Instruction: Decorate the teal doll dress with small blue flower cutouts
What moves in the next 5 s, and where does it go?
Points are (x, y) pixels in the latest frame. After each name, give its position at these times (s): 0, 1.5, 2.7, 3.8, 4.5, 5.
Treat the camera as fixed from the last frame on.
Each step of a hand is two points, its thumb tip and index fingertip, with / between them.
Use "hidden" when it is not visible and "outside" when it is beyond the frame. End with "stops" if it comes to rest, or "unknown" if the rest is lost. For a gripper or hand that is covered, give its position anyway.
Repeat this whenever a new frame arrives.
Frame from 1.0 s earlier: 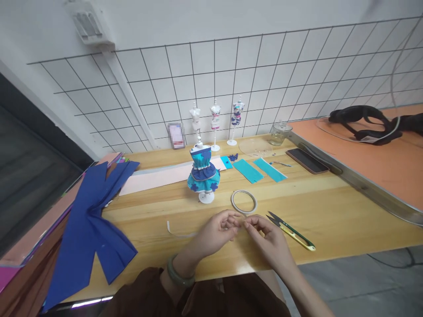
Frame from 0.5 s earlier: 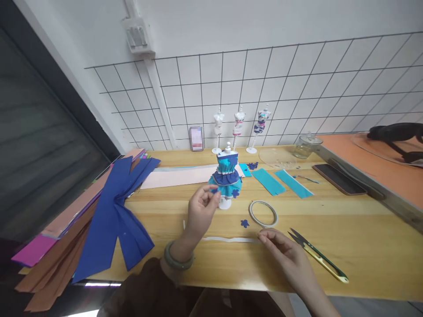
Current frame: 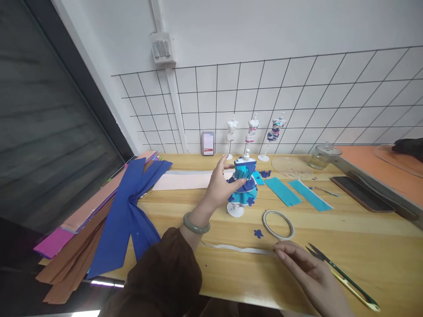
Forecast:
left hand: (245, 180)/(227, 154) (235, 178)/(226, 154) (236, 186)/(230, 155) (245, 184)/(236, 156) stops
right hand: (277, 254)/(273, 253) (263, 224)/(261, 220) (254, 209)/(250, 204) (244, 187)/(244, 187) (248, 185)/(245, 185) (244, 183)/(243, 183)

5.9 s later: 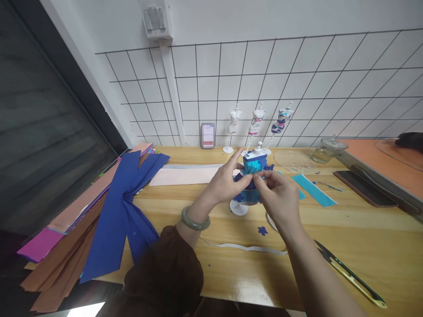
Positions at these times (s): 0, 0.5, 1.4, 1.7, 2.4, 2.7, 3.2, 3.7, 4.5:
small blue flower cutout: (262, 231) (262, 231) (262, 231) (262, 231) (262, 231) (262, 231) (263, 228) (270, 219) (261, 187)
right hand: (254, 176)/(252, 178) (257, 177)/(256, 181) (261, 177)/(261, 182) (260, 177)/(260, 181) (273, 205)/(274, 210) (272, 233)/(271, 237) (270, 232)/(271, 241) (273, 223)/(270, 227) (262, 198)/(258, 199)

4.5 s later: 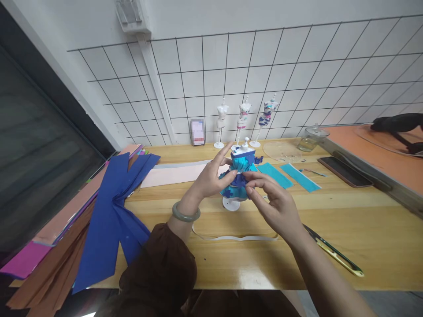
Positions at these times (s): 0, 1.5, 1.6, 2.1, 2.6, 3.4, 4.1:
small blue flower cutout: (242, 179) (260, 182) (260, 182) (257, 182) (246, 177) stops
left hand: (237, 173)/(235, 142) (244, 189)/(257, 152) (244, 189)/(256, 152) (245, 189)/(253, 151) (234, 164)/(236, 147) (226, 162)/(239, 152) (224, 166)/(240, 149)
right hand: (249, 190)/(246, 191) (258, 189)/(257, 177) (256, 190)/(256, 177) (253, 188)/(254, 177) (249, 179)/(246, 177) stops

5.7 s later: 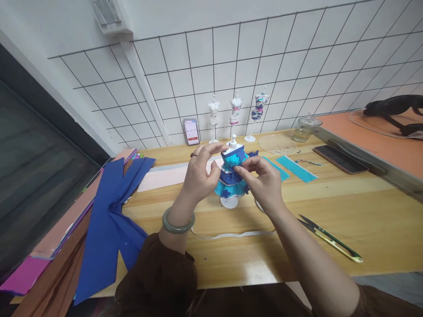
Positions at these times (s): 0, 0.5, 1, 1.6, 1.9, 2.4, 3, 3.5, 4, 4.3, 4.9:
black and yellow thread snips: (330, 239) (330, 239) (330, 239) (330, 239) (327, 235) (330, 225) (333, 225) stops
right hand: (238, 168)/(243, 168) (248, 175)/(251, 162) (246, 174)/(245, 155) (291, 227)/(287, 212) (312, 233)/(306, 219) (323, 227)/(321, 218) (307, 233)/(309, 236) (306, 233)/(305, 238) (302, 232)/(301, 237) (303, 231)/(302, 238) (304, 229)/(303, 236)

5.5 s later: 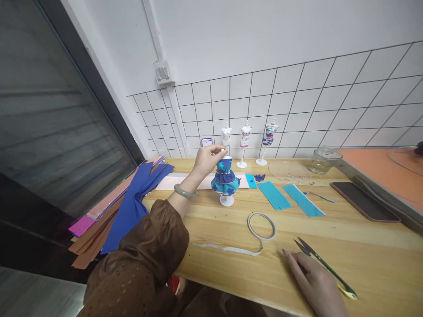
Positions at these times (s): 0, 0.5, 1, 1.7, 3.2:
left hand: (228, 152)/(227, 151) (227, 152)/(226, 149) (222, 154)/(223, 153) (206, 207)/(208, 207) (201, 234)/(210, 234)

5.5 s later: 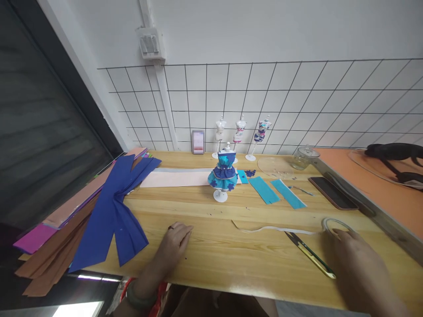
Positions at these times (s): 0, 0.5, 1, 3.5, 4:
teal paper strip: (264, 189) (262, 187) (270, 192) (269, 197) (269, 197)
bunch of dark blue paper strips: (115, 204) (115, 204) (115, 204) (113, 189) (113, 188)
left hand: (189, 233)/(195, 230) (188, 231)/(194, 230) (188, 232)/(193, 231) (123, 192)/(119, 181) (121, 194)/(117, 186)

